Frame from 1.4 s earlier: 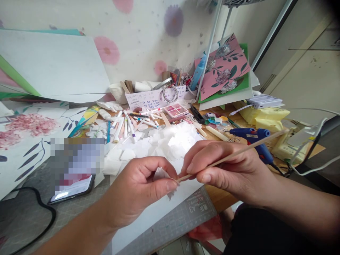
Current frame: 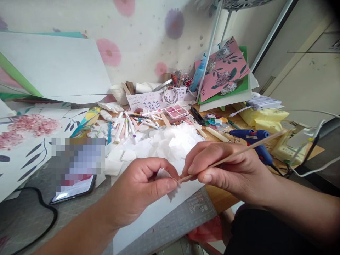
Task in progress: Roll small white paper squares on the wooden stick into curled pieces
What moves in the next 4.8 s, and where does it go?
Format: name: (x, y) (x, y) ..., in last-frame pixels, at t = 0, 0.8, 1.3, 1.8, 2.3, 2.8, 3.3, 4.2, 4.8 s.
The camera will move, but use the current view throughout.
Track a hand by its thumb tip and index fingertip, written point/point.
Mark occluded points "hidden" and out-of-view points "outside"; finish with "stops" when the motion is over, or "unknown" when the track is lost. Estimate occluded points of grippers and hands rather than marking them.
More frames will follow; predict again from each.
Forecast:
flat wooden stick: (233, 154) (233, 154) (234, 157) (233, 155) (233, 156) (234, 156) (232, 156) (223, 154) (223, 149)
thin white paper square: (168, 183) (168, 184) (168, 184) (169, 183) (168, 185) (169, 184) (169, 183) (170, 184) (175, 173)
left hand: (179, 182)/(178, 188) (180, 182)/(177, 187) (179, 183)/(175, 189) (178, 184)/(175, 189) (179, 185)/(174, 190) (179, 184)/(175, 189) (180, 180)/(177, 185) (181, 181)/(177, 188) (169, 167)/(166, 165)
right hand: (195, 181)/(192, 183) (195, 181)/(193, 181) (196, 185)/(195, 186) (196, 182)/(195, 184) (197, 185)/(196, 187) (195, 185)/(194, 187) (195, 183)/(194, 185) (193, 181)/(195, 183) (191, 174)/(189, 179)

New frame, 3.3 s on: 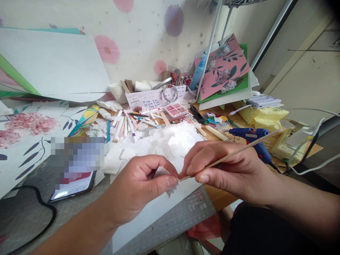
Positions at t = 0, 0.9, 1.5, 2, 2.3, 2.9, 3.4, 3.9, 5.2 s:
flat wooden stick: (232, 154) (223, 151) (222, 147) (217, 148) (222, 136) (215, 122) (219, 113) (262, 115) (204, 136)
thin white paper square: (168, 181) (169, 182) (173, 172) (174, 166) (176, 164) (192, 144) hidden hidden hidden
left hand: (179, 178)/(176, 183) (180, 179)/(176, 186) (168, 165)/(165, 164) (172, 170)/(172, 180) (163, 159)/(163, 167) (152, 148)/(151, 157) (173, 135)/(173, 127) (124, 150)/(124, 141) (177, 156)/(184, 154)
right hand: (194, 181)/(193, 183) (192, 179)/(194, 181) (190, 172)/(188, 177) (183, 171)/(180, 173) (195, 155)/(194, 163) (193, 128)/(194, 135) (200, 118)/(197, 114) (239, 118)/(228, 126) (188, 153)/(180, 159)

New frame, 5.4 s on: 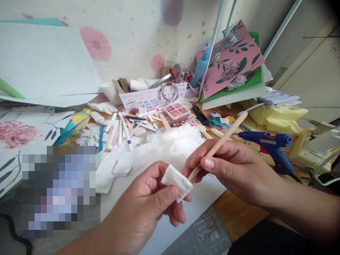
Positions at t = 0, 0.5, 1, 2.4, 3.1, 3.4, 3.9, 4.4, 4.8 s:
flat wooden stick: (218, 145) (235, 157) (221, 161) (250, 169) (257, 170) (256, 170) (261, 169) (268, 175) (267, 174)
folded white paper stack: (177, 182) (181, 190) (170, 188) (182, 205) (185, 208) (187, 208) (188, 210) stops
left hand: (184, 181)/(180, 188) (185, 191)/(185, 196) (183, 191)/(184, 190) (187, 198)/(190, 202) (189, 198)/(191, 205) (191, 205)/(195, 211) (194, 205)/(194, 216) (193, 204)/(194, 218) (193, 200)/(196, 217)
right hand: (200, 163)/(190, 169) (206, 186)/(193, 190) (195, 187)/(192, 197) (214, 198)/(219, 214) (217, 202)/(216, 218) (216, 199)/(220, 221) (216, 204)/(216, 220) (233, 212)/(236, 237) (224, 212)/(230, 227)

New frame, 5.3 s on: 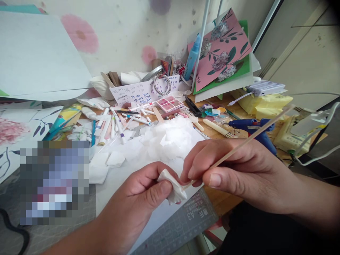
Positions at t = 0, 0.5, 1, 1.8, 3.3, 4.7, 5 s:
flat wooden stick: (239, 147) (245, 161) (231, 167) (224, 163) (223, 144) (223, 139) (222, 134)
folded white paper stack: (173, 187) (171, 183) (168, 189) (170, 172) (174, 180) (170, 180) (169, 181)
left hand: (175, 181)/(177, 194) (173, 177)/(174, 190) (178, 177)/(164, 177) (171, 172)/(176, 180) (173, 178)/(169, 199) (173, 180)/(166, 197) (167, 181)/(166, 197)
right hand: (200, 183)/(203, 192) (205, 198)/(202, 204) (197, 200)/(195, 214) (194, 194)/(189, 200) (198, 168)/(189, 176) (195, 159)/(193, 167) (197, 152)/(194, 158)

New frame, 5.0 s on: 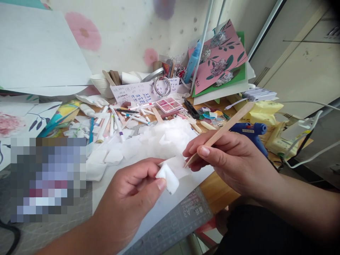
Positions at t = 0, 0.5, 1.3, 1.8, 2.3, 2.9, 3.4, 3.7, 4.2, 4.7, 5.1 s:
flat wooden stick: (219, 134) (215, 145) (226, 150) (230, 153) (228, 151) (228, 152) (231, 156) (224, 155) (220, 147) (213, 139) (206, 128)
folded white paper stack: (168, 178) (164, 176) (168, 181) (167, 181) (167, 181) (169, 181) (169, 180) (168, 176) (167, 177) (161, 173) (166, 172)
thin white paper square: hidden hidden hidden hidden hidden hidden hidden hidden (174, 174) (175, 165) (189, 150)
left hand: (166, 178)/(165, 193) (163, 176)/(157, 168) (171, 174)/(168, 182) (172, 174)/(168, 180) (172, 175)/(167, 182) (171, 176)/(167, 183) (171, 175)/(167, 184) (175, 180)/(168, 185) (169, 176)/(163, 182) (163, 171)/(154, 178) (161, 169)/(152, 175)
right hand: (196, 149)/(193, 156) (188, 164)/(181, 170) (188, 172)/(182, 178) (183, 182)/(181, 185) (183, 178)/(181, 181) (183, 178)/(182, 183) (185, 181)/(180, 190) (182, 178)/(179, 187) (187, 168)/(187, 178) (188, 155)/(188, 163) (188, 138)/(187, 143)

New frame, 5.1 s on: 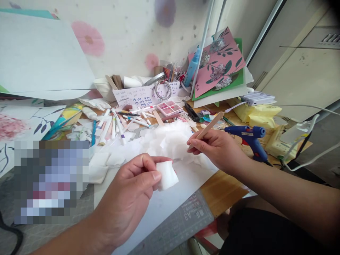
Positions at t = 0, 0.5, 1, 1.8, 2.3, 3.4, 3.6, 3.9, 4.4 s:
flat wooden stick: (206, 131) (208, 147) (206, 149) (209, 131) (199, 156) (214, 157) (215, 161) (214, 162) (224, 161)
folded white paper stack: (167, 175) (167, 175) (168, 178) (162, 174) (165, 180) (170, 180) (166, 183) (166, 186) (169, 186)
left hand: (162, 171)/(154, 178) (164, 165)/(165, 171) (174, 179)/(171, 172) (172, 174)/(167, 165) (175, 181)/(171, 170) (167, 179)/(166, 190) (164, 170)/(164, 189) (169, 170)/(168, 185) (171, 174)/(171, 183)
right hand: (188, 140)/(188, 145) (184, 167)/(186, 183) (183, 168)/(179, 176) (191, 142)/(187, 145) (179, 179)/(176, 182) (194, 180)/(188, 184) (195, 188)/(190, 194) (194, 190)/(188, 195) (187, 184)/(177, 182)

